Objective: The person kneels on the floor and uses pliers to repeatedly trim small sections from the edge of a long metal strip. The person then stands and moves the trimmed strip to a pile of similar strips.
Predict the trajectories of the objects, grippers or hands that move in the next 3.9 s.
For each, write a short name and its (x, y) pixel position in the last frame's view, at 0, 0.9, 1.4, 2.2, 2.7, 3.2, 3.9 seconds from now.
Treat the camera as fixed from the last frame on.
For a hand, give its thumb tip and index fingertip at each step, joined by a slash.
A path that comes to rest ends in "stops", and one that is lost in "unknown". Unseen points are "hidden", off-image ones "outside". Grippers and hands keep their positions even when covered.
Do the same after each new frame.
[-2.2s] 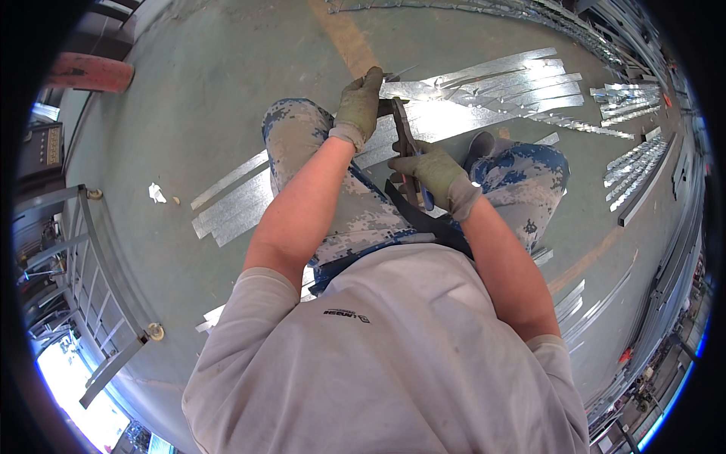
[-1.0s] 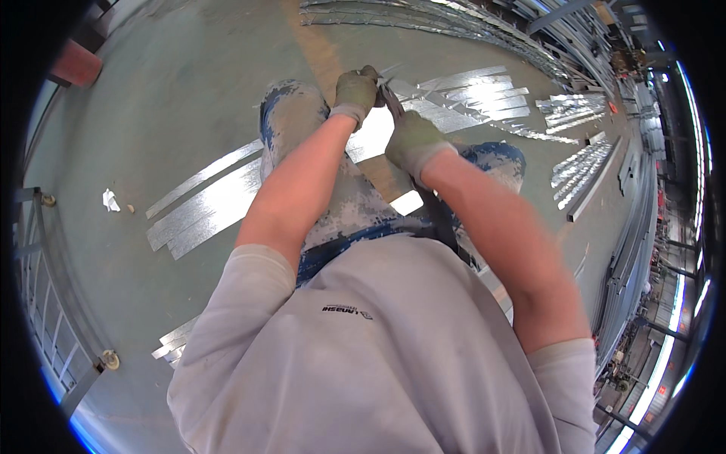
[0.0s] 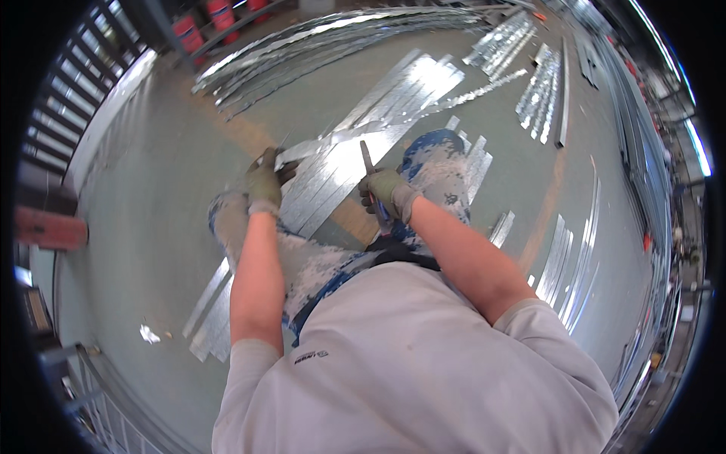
long barbed metal strip: (408, 117) (411, 79) (451, 22) (496, 7) outside outside outside
metal cutting pliers: (372, 179) (389, 122) (430, 54) (460, 2) outside outside hidden
left hand: (270, 149)/(280, 151) (244, 105)/(249, 114) (234, 25)/(247, 30) unknown
right hand: (358, 190)/(358, 190) (394, 105)/(392, 109) (423, 44)/(426, 45) outside outside unknown

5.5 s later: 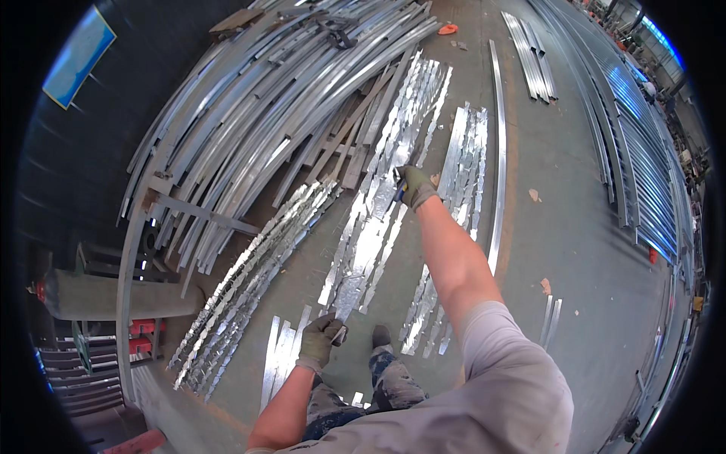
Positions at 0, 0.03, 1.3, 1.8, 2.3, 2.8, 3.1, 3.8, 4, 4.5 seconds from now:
long barbed metal strip: (383, 191) (397, 193) (392, 238) hidden hidden hidden hidden hidden hidden hidden
metal cutting pliers: (403, 184) (417, 185) (432, 351) (423, 368) (380, 394) (367, 351) (382, 321) hidden hidden hidden
left hand: (338, 320)/(341, 326) (348, 315)/(351, 319) (356, 314)/(347, 308) (316, 358)/(318, 356) (246, 409)/(241, 405) (267, 423)/(270, 421) (281, 447)/(284, 443) outside outside outside
right hand: (391, 169)/(389, 172) (412, 171)/(411, 173) (425, 344)/(427, 341) (413, 363)/(417, 357) (370, 397)/(373, 395) (362, 361)/(369, 360) (387, 334)/(390, 331) (308, 347)/(313, 342) (294, 371)/(299, 366) (254, 398)/(258, 390)

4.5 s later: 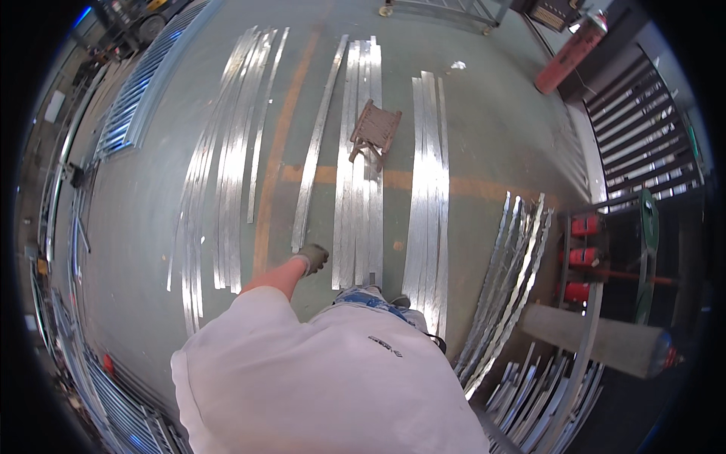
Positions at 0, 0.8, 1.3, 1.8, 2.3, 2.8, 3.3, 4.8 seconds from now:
metal cutting pliers: hidden (508, 283) (516, 213) (516, 152) (499, 104) (476, 48) (454, 28) (396, 35)
small brown folding stool: (374, 132) (374, 132) (374, 132) (374, 132) (374, 132) (374, 130) (371, 126) (418, 137)
left hand: (326, 257)/(328, 258) (394, 211)/(392, 210) (384, 196)/(384, 200) (391, 93)/(391, 96) (397, 145)/(397, 148) (394, 92)/(382, 102) (373, 81)/(362, 90) (402, 109)/(400, 112)
right hand: (438, 364)/(436, 367) (507, 273)/(505, 276) (492, 258)/(493, 259) (509, 161)/(509, 161) (499, 111)/(499, 113) (472, 48)/(472, 50) (452, 30)/(454, 32) (396, 37)/(397, 39)

